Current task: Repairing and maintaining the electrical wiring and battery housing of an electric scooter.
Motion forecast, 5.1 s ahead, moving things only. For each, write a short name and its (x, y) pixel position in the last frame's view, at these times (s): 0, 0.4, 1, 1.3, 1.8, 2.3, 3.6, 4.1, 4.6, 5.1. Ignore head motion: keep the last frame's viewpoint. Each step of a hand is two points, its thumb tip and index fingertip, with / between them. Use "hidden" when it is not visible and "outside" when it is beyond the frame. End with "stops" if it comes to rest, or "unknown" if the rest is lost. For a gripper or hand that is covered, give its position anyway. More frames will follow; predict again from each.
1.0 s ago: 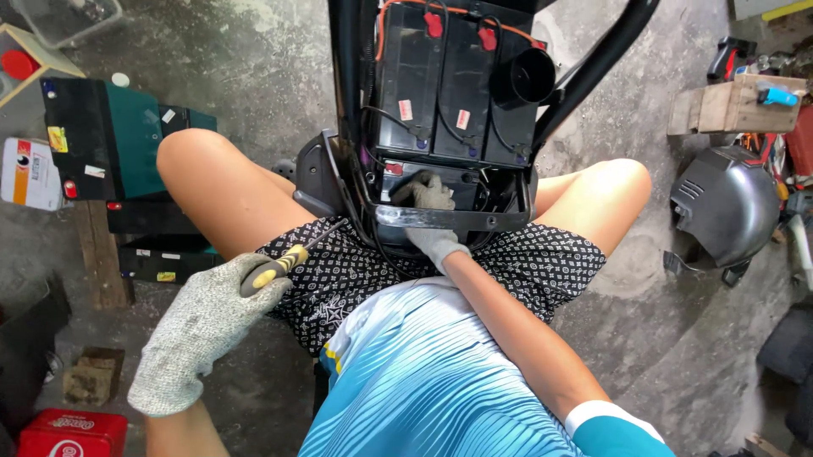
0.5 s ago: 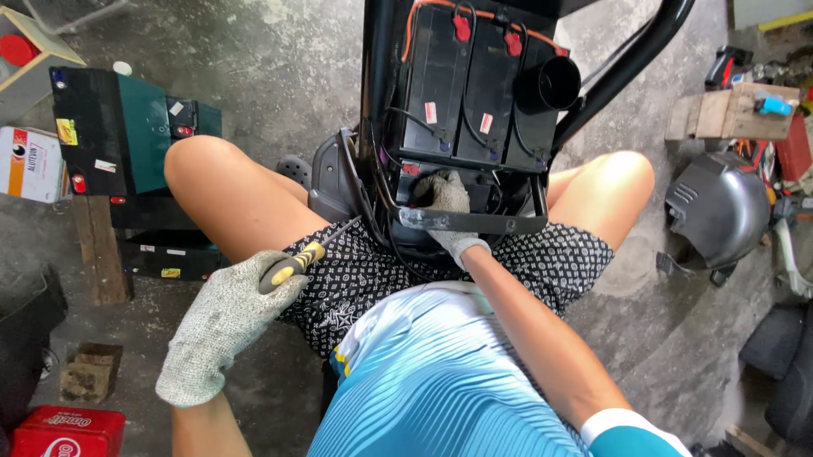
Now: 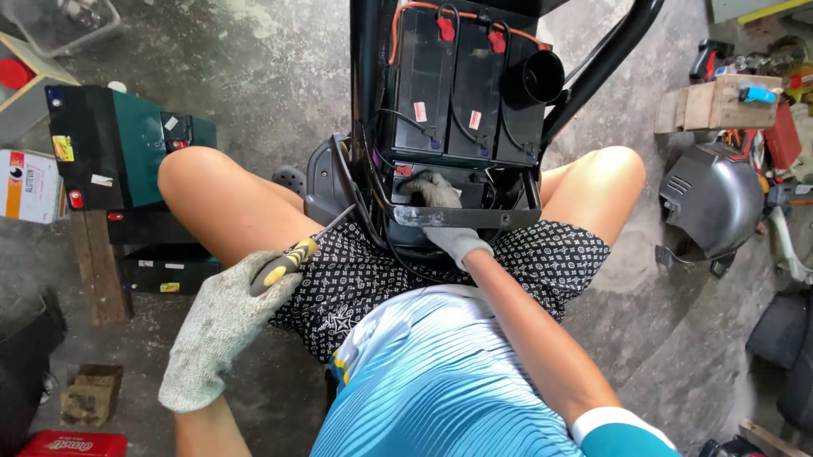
yellow and black screwdriver: (300, 253) (295, 256) (304, 258) (300, 259) (295, 255) (358, 267) (438, 241) (419, 248) (416, 240) (406, 285)
left hand: (299, 281)/(284, 262) (291, 285)/(274, 267) (298, 289)/(283, 271) (296, 288)/(283, 272) (289, 285)/(275, 268) (357, 293)/(349, 265) (449, 255)/(424, 239) (426, 267)/(402, 241) (424, 253)/(398, 231) (411, 298)/(384, 284)
right hand: (406, 209)/(406, 190) (418, 215)/(419, 219) (405, 213)/(412, 214) (409, 212)/(415, 217) (396, 231)/(412, 226) (408, 225)/(412, 226) (399, 234)/(400, 233) (406, 217)/(406, 220) (394, 225)/(398, 234) (411, 221)/(411, 219)

